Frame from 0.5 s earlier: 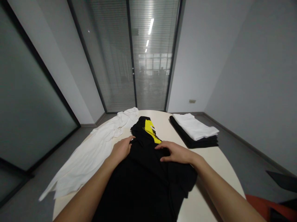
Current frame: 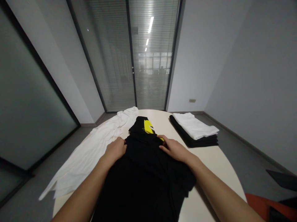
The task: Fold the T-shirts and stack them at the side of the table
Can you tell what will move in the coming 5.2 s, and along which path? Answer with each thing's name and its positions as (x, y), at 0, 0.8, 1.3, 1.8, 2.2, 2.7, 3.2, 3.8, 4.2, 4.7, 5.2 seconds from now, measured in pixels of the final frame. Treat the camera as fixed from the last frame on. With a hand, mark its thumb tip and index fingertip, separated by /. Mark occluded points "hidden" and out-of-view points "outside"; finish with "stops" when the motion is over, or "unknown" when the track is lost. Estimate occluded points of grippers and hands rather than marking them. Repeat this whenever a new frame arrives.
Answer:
black T-shirt with white lettering and yellow print: (146, 170) (147, 169) (147, 169) (147, 169) (146, 168) (146, 169) (146, 170) (146, 170) (147, 170) (148, 167) (147, 157)
left hand: (125, 146)/(127, 144) (125, 140)/(123, 140) (130, 142)/(131, 137) (117, 133)/(118, 130) (124, 140)/(123, 135) (134, 143)/(133, 138) (118, 130)/(118, 129) (127, 136)/(122, 132) (132, 134)/(126, 138) (128, 129)/(127, 128) (121, 115)/(121, 113)
right hand: (161, 147)/(157, 137) (175, 134)/(175, 134) (166, 142)/(163, 138) (176, 136)/(173, 136) (171, 140)/(172, 138) (168, 141)/(162, 133) (174, 128)/(173, 128) (170, 135)/(171, 134) (173, 135)/(172, 133) (175, 130)/(173, 129) (163, 116)/(163, 111)

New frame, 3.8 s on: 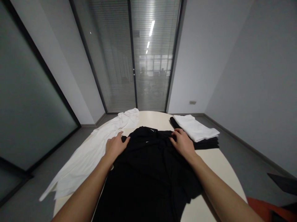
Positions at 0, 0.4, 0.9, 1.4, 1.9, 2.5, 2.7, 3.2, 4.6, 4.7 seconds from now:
black T-shirt with white lettering and yellow print: (147, 171) (148, 172) (149, 169) (147, 159) (145, 158) (146, 166) (147, 164) (145, 163) (149, 166) (149, 166)
left hand: (128, 137)/(122, 133) (133, 136)/(127, 140) (129, 130)/(128, 129) (122, 116)/(122, 115) (128, 127)/(129, 118) (143, 140)/(137, 134) (141, 138)/(137, 132) (171, 173)/(168, 167) outside outside
right hand: (171, 137)/(171, 136) (174, 137)/(173, 135) (175, 132)/(174, 131) (164, 118)/(164, 113) (156, 129)/(154, 119) (157, 141)/(157, 134) (156, 143)/(157, 134) (163, 145)/(165, 146) (174, 148)/(170, 148) (173, 148)/(169, 147)

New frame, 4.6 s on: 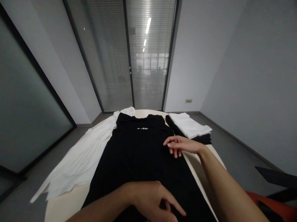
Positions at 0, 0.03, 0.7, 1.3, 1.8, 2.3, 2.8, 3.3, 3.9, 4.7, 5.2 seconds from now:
black T-shirt with white lettering and yellow print: (143, 163) (143, 163) (143, 165) (142, 163) (143, 166) (145, 170) (143, 166) (142, 159) (143, 160) (143, 168) (142, 170)
left hand: outside/(188, 218) outside/(189, 219) outside/(197, 218) (156, 184)/(160, 174) (141, 138)/(142, 135) (141, 145)/(138, 136) (140, 139)/(137, 133) (141, 138)/(139, 131) (140, 137)/(139, 132) (108, 141)/(105, 139) (106, 147)/(105, 144)
right hand: (167, 145)/(164, 145) (166, 144)/(163, 144) (161, 140)/(160, 136) (159, 140)/(159, 134) (160, 131)/(161, 134) (161, 138)/(160, 136) (160, 135)/(160, 133) (161, 123)/(162, 124) (156, 127)/(155, 125) (176, 143)/(174, 140) (186, 154)/(177, 149)

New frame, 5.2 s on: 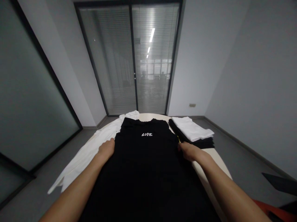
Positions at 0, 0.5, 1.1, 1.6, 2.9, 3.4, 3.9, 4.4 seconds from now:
black T-shirt with white lettering and yellow print: (147, 169) (147, 170) (147, 169) (146, 168) (147, 167) (147, 163) stops
left hand: (114, 146)/(113, 144) (122, 144)/(121, 141) (138, 141)/(135, 139) (165, 199)/(170, 184) (145, 139)/(141, 134) (142, 137)/(139, 131) stops
right hand: (188, 156)/(180, 151) (170, 158)/(169, 157) (154, 139)/(158, 142) (156, 138)/(156, 143) (158, 135)/(161, 134) (172, 122)/(172, 124) (160, 128)/(162, 125) (158, 133)/(160, 130)

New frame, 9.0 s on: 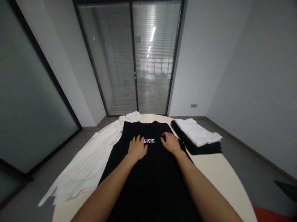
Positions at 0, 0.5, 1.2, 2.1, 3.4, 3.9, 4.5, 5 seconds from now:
left hand: (146, 145)/(143, 138) (153, 149)/(150, 139) (153, 150)/(148, 139) (155, 155)/(158, 145) (156, 156)/(159, 155) (172, 185)/(178, 186) (168, 200)/(176, 198) outside
right hand: (161, 138)/(163, 136) (163, 136)/(165, 132) (162, 138)/(163, 132) (173, 136)/(175, 136) (160, 146)/(156, 142) (159, 144)/(156, 143) (157, 142)/(155, 141) (156, 141)/(154, 140)

